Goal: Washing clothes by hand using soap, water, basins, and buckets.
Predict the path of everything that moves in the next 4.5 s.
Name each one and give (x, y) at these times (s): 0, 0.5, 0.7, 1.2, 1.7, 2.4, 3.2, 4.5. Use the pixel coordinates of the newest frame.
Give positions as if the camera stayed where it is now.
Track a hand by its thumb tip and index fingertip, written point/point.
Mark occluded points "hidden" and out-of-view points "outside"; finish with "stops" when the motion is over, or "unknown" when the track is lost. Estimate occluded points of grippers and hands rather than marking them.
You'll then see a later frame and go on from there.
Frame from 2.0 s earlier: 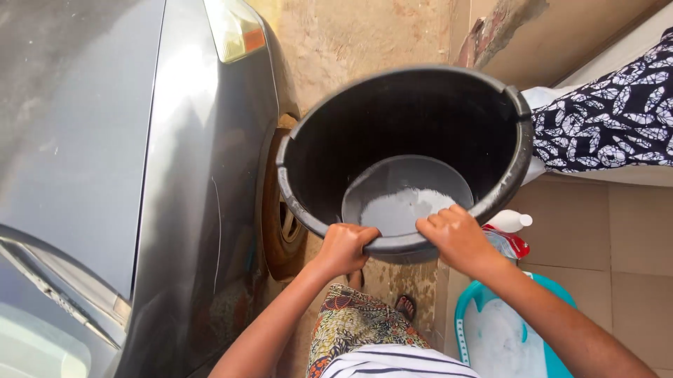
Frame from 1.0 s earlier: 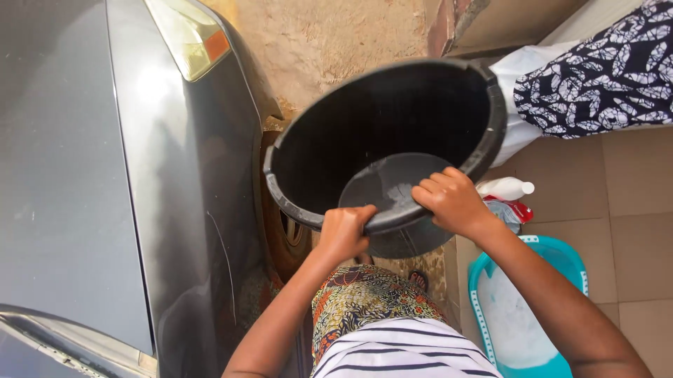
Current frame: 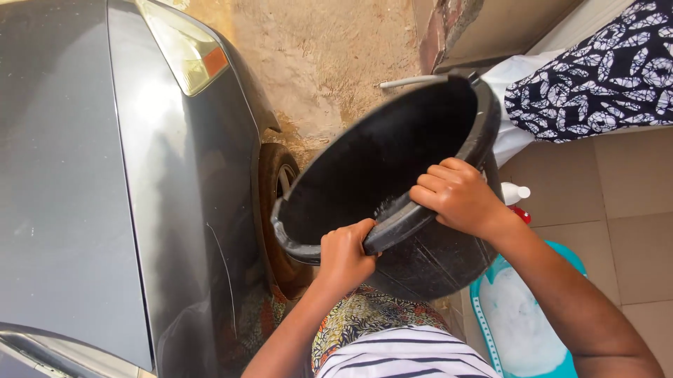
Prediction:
large black plastic basin: (391, 187) (410, 188) (447, 239) (440, 158) (438, 205) (435, 133) (464, 154) (451, 167)
left hand: (379, 255)/(376, 238) (373, 258)/(381, 236) (386, 262)/(389, 234) (385, 286)/(397, 264) (387, 242)/(390, 217) (396, 242)/(405, 224) (431, 223)/(419, 204) (429, 213)/(414, 194)
right hand: (435, 206)/(426, 199) (433, 207)/(425, 203) (433, 206)/(426, 203) (467, 241)/(476, 239) (453, 202)/(446, 193) (477, 179)/(471, 171) (470, 138)/(466, 138) (488, 115)/(527, 79)

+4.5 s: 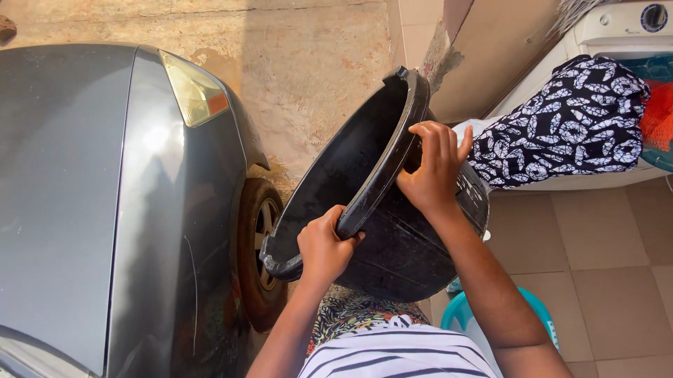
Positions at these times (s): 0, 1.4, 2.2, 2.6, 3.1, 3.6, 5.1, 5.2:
large black plastic basin: (376, 194) (360, 231) (369, 207) (372, 214) (369, 216) (374, 223) (364, 225) (364, 223)
left hand: (363, 233)/(350, 217) (359, 236)/(349, 217) (362, 234)/(353, 215) (363, 235)/(354, 217) (362, 235)/(354, 216) (364, 236)/(355, 217) (351, 225)/(342, 206) (352, 223)/(341, 204)
right hand: (403, 155)/(420, 128) (377, 217)/(362, 187) (371, 195)/(377, 198) (372, 195)/(377, 199) (373, 196)/(378, 200) (378, 197)/(380, 201) (504, 351)/(457, 308) (494, 355)/(456, 310)

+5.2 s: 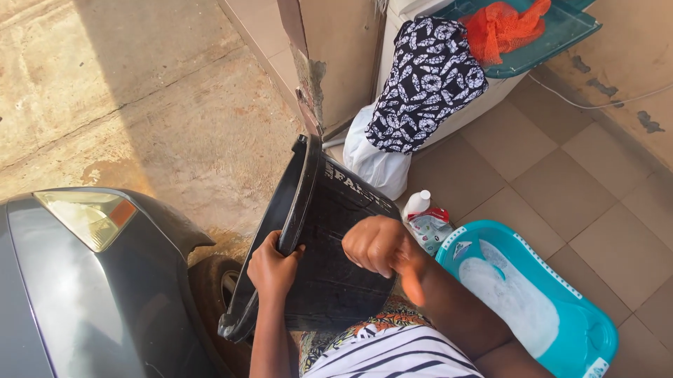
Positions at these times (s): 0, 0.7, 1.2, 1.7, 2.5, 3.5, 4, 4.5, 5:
large black plastic basin: (313, 242) (315, 246) (315, 246) (313, 247) (315, 247) (324, 240) (369, 243) (483, 236) (571, 253)
left hand: (302, 247)/(285, 236) (307, 249)/(291, 236) (306, 248)/(292, 234) (307, 248)/(293, 235) (308, 247)/(293, 234) (308, 256)/(292, 250) (357, 248)/(341, 242) (506, 276)/(492, 259) (463, 226)/(447, 236)
right hand: (437, 295)/(402, 275) (306, 226)/(291, 224) (310, 226)/(291, 223) (310, 225)/(290, 222) (309, 225)/(292, 224) (307, 210)/(313, 213) (364, 209)/(369, 212) (528, 241)/(541, 243) outside

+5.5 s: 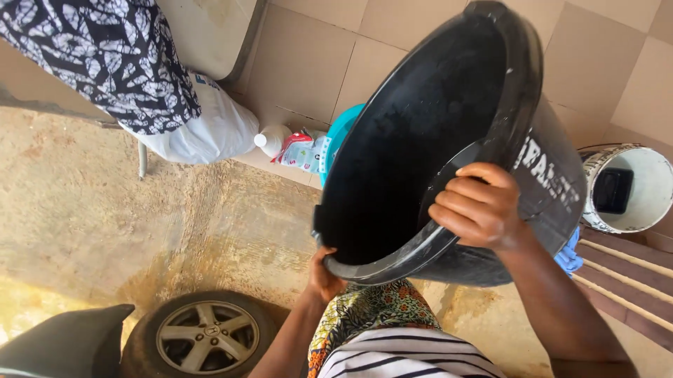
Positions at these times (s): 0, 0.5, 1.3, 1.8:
large black plastic basin: (447, 158) (412, 4) (326, 60) (314, 79)
teal baby bathtub: (336, 142) (336, 142) (336, 142) (434, 113)
left hand: (334, 245)/(351, 242) (376, 97)/(374, 105) (339, 106)/(331, 106) (327, 158)/(308, 152)
right hand: (436, 208)/(440, 205) (495, 148)/(525, 124) (480, 213)/(489, 203) (500, 184)/(522, 178)

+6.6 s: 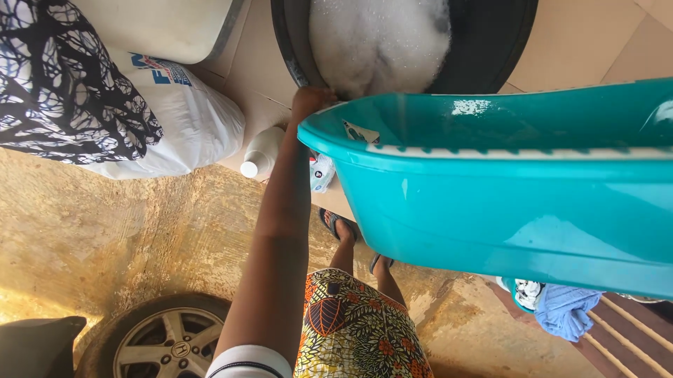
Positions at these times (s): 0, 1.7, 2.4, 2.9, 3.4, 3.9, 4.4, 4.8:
teal baby bathtub: (505, 178) (573, 274) (585, 260) (636, 221) (510, 276) (601, 218) (428, 175) (422, 154)
left hand: (329, 100)/(331, 97) (390, 244)/(374, 242) (404, 213)/(390, 199) (443, 253)/(402, 235) (501, 288)/(482, 265) (394, 264)/(385, 255) (364, 269)/(342, 260) (403, 278)/(372, 257)

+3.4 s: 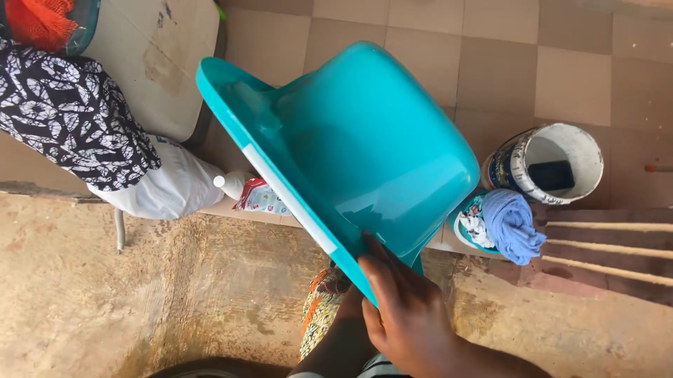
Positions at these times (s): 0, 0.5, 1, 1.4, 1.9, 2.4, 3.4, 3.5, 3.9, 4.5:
teal baby bathtub: (342, 163) (418, 159) (363, 183) (356, 172) (412, 192) stops
small teal bucket: (478, 223) (478, 223) (478, 223) (478, 223) (478, 223) (530, 197) (601, 184) (604, 180) (574, 201) (524, 197)
bundle of wet clothes with blue towel: (508, 224) (508, 224) (508, 224) (508, 224) (508, 224) (542, 202) (593, 187) (589, 186) (527, 186) (483, 178)
left hand: (392, 210)/(390, 210) (347, 227)/(344, 227) (331, 235)/(320, 236) (348, 227)/(334, 226) (485, 253)/(482, 251) (491, 228)/(481, 227) (538, 214)/(529, 210) (540, 215)/(530, 206) (496, 222)/(497, 218) (479, 217)/(485, 212)
right hand: (372, 294)/(369, 253) (516, 252)/(538, 230) (461, 243)/(478, 225) (488, 254)/(488, 243) (592, 233)/(593, 227) (554, 198)/(550, 194) (646, 230)/(647, 229) (656, 236)/(656, 231) (619, 239)/(624, 240) (538, 223)/(542, 225)

